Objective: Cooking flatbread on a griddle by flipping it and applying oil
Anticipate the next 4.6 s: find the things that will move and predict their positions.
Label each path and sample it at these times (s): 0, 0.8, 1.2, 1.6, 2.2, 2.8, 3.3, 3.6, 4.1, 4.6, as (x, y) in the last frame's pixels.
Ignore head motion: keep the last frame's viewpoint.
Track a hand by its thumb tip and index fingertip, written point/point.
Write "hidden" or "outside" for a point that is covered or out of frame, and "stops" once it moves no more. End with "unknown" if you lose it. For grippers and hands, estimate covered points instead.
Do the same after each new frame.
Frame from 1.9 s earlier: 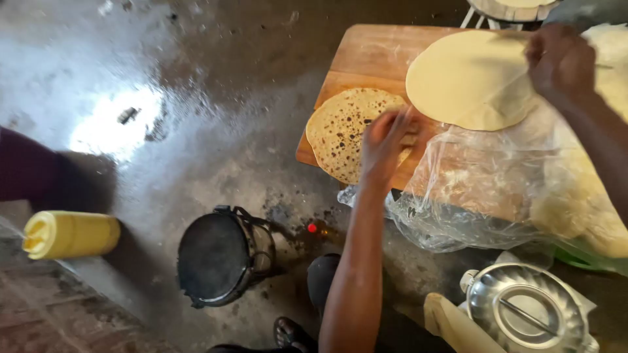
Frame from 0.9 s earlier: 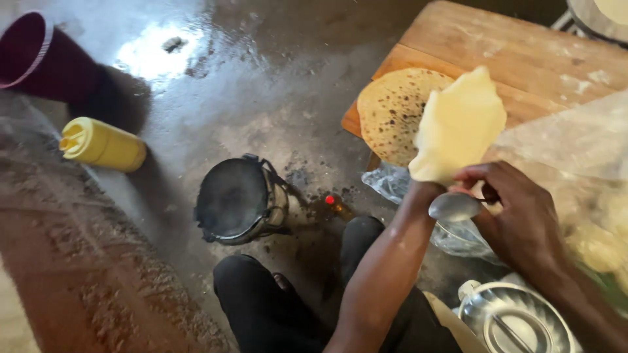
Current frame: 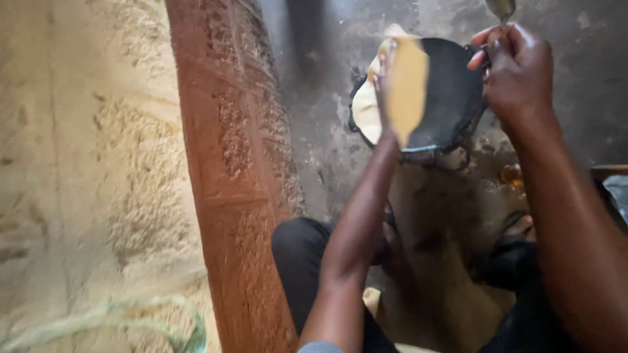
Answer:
pale rolled dough round: (394, 88) (414, 92) (413, 93) (408, 94) (398, 92) (401, 88) (395, 79) (401, 94) stops
metal spoon: (501, 12) (480, 22) (459, 67) (478, 78) (448, 113) (479, 77) (507, 44) (532, 53) (562, 83) (560, 79)
left hand: (395, 79)/(404, 51) (431, 98)/(413, 68) (425, 96)/(413, 68) (418, 89)/(410, 65) (440, 131)/(424, 117) (424, 113)/(425, 101) (412, 92)/(411, 83) (419, 117)/(430, 118) (423, 92)/(411, 73) (428, 87)/(409, 70)
right hand: (497, 35)/(477, 47) (485, 46)/(472, 57) (476, 80)/(477, 88) (497, 83)/(495, 83) (467, 105)/(464, 103) (478, 32)/(473, 53) (439, 73)/(437, 73) (462, 97)/(460, 94) (452, 94)/(460, 77) (453, 74)/(464, 57)

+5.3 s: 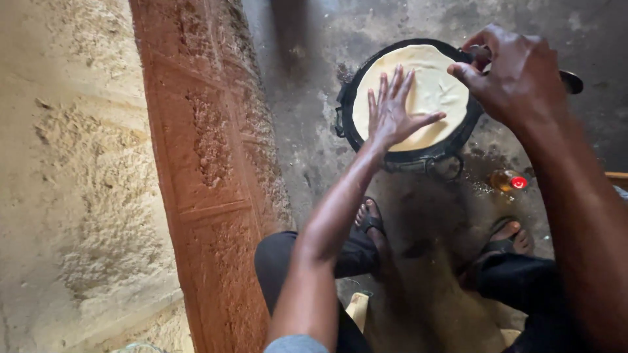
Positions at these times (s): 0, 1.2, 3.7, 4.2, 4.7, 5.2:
pale rolled dough round: (412, 96) (440, 133) stops
browned spotted flatbread: hidden outside outside outside outside (430, 112)
metal spoon: (570, 82) outside outside outside outside (580, 114)
left hand: (442, 116)/(409, 69) outside outside outside (626, 111)/(621, 99) (386, 106)/(380, 101)
right hand: (450, 68)/(468, 49) outside outside outside outside (480, 78)/(495, 77)

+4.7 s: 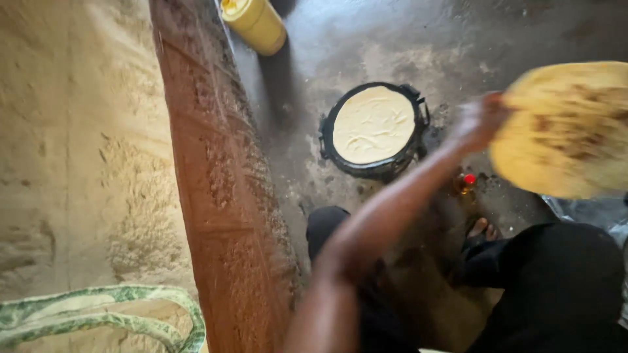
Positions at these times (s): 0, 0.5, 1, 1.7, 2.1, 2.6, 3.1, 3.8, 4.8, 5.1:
pale rolled dough round: (373, 125) (373, 125) (373, 125) hidden hidden hidden hidden (366, 106) (360, 113) (350, 120)
browned spotted flatbread: (571, 129) (377, 120) (374, 112) (372, 112) (362, 107) (357, 112) (360, 119) (350, 113) (352, 125) (348, 133)
metal spoon: outside (479, 110) (478, 99) (477, 100) (414, 94) (404, 89) (408, 111) hidden hidden (492, 48)
oil bottle with red cap: (467, 183) (467, 183) (467, 183) (467, 183) (467, 183) (467, 183) (467, 183) (467, 183) (457, 103) (427, 102)
left hand: (506, 103)/(505, 99) (348, 125)/(344, 124) (343, 115)/(341, 115) (335, 121)/(331, 111) (393, 117)/(385, 98) (384, 114)/(370, 97) (380, 104)/(367, 96) (366, 106)/(370, 106) (362, 112)/(364, 106) (364, 112)/(371, 107)
right hand: (576, 121)/(579, 128) (409, 95)/(421, 94) (409, 96)/(422, 94) (405, 111)/(428, 108) (414, 71)/(418, 87) (417, 70)/(413, 83) (431, 71)/(421, 87) (521, 103)/(503, 120) (445, 118)/(464, 110) (440, 121)/(453, 88)

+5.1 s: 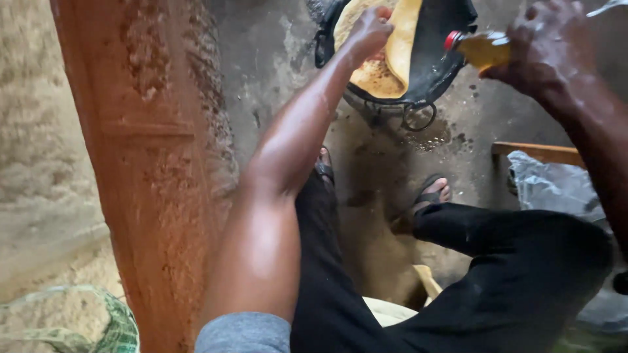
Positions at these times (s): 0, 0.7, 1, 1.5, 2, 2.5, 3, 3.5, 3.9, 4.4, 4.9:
pale rolled dough round: (402, 41) (416, 41) hidden hidden hidden hidden hidden hidden hidden hidden hidden
browned spotted flatbread: (371, 54) (379, 42) (406, 35) (387, 35) (393, 34) (401, 50) (400, 39) (396, 32) (385, 39) (409, 47) (398, 45)
metal spoon: (606, 7) (568, 88) hidden hidden hidden hidden hidden hidden hidden outside (505, 13)
oil bottle with red cap: (483, 49) (479, 68) (528, 9) outside outside (588, 47) (447, 144) (446, 143) (459, 137) stops
left hand: (393, 27)/(403, 23) (409, 27)/(417, 16) (442, 50)/(452, 21) (419, 48)/(422, 9) (424, 43)/(421, 10) (431, 34)/(418, 2) (426, 53)/(433, 12) (431, 27)/outside (421, 26)/outside (438, 61)/(439, 25) (424, 61)/(433, 27)
right hand: (480, 80)/(516, 41) (459, 92)/(493, 69) (471, 46)/(508, 17) (498, 20)/outside (507, 14)/outside (522, 75)/(557, 43) (435, 153)/(441, 135) (442, 154)/(448, 134) (499, 112)/(486, 121) outside/(536, 1) outside/(516, 5)

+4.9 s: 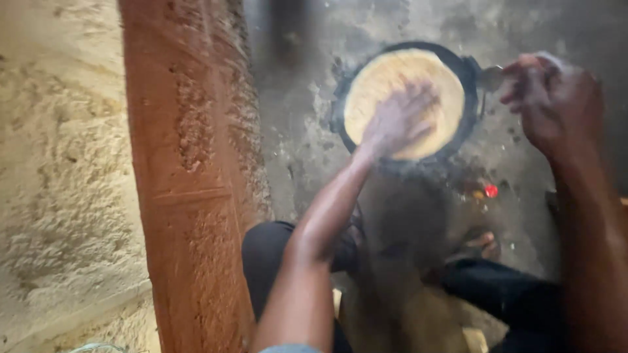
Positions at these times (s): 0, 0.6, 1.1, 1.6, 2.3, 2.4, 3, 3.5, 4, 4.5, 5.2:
browned spotted flatbread: (404, 104) (407, 95) (405, 94) (392, 88) (400, 89) (396, 93) (405, 96) (403, 83) (346, 90) (418, 97) (405, 94)
metal spoon: (493, 77) (506, 78) (483, 88) (495, 86) (496, 95) (501, 87) (499, 94) (487, 93) (437, 69) (526, 34) (506, 82)
left hand: (434, 116)/(437, 85) (451, 98)/(447, 67) (447, 103)/(450, 68) (431, 89)/(422, 62) (428, 98)/(422, 70) (430, 92)/(415, 68) (435, 112)/(442, 77) (436, 97)/(433, 66) (325, 72)/(358, 69) (426, 92)/(420, 61) (440, 100)/(437, 65)
right hand: (528, 48)/(504, 69) (517, 69)/(500, 93) (509, 72)/(489, 85) (514, 71)/(498, 93) (520, 73)/(502, 92) (524, 71)/(507, 85) (524, 73)/(503, 90) (528, 78)/(507, 87) (491, 66)/(458, 71) (596, 29)/(558, 34) (542, 51)/(513, 76)

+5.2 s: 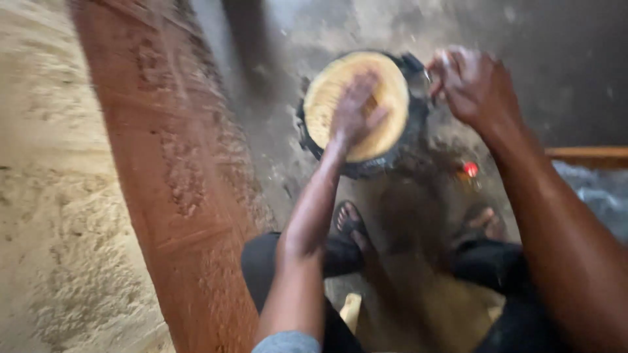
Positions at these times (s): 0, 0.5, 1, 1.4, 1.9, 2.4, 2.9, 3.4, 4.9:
pale rolled dough round: hidden hidden hidden (335, 113) (369, 97) (386, 104) (359, 108) (352, 114) (352, 114)
browned spotted flatbread: (356, 106) (350, 100) (361, 112) (325, 139) (348, 114) (347, 115) (291, 124) (254, 143) (354, 111)
metal spoon: (424, 82) (420, 86) (417, 102) (360, 101) (376, 105) (420, 107) (405, 105) hidden (407, 105)
left hand: (389, 103)/(377, 73) (389, 100)/(373, 73) (386, 97)/(372, 78) (305, 104)/(313, 104) (359, 96)/(363, 95) (361, 100)/(353, 101) (281, 111)/(273, 99) (246, 133)/(244, 111) (368, 147)/(372, 136)
right hand: (443, 50)/(430, 74) (441, 63)/(426, 79) (447, 66)/(428, 87) (384, 86)/(372, 98) (397, 91)/(387, 104) (434, 102)/(426, 101) (389, 106)/(394, 104) (411, 143)/(398, 138) (423, 103)/(424, 111)

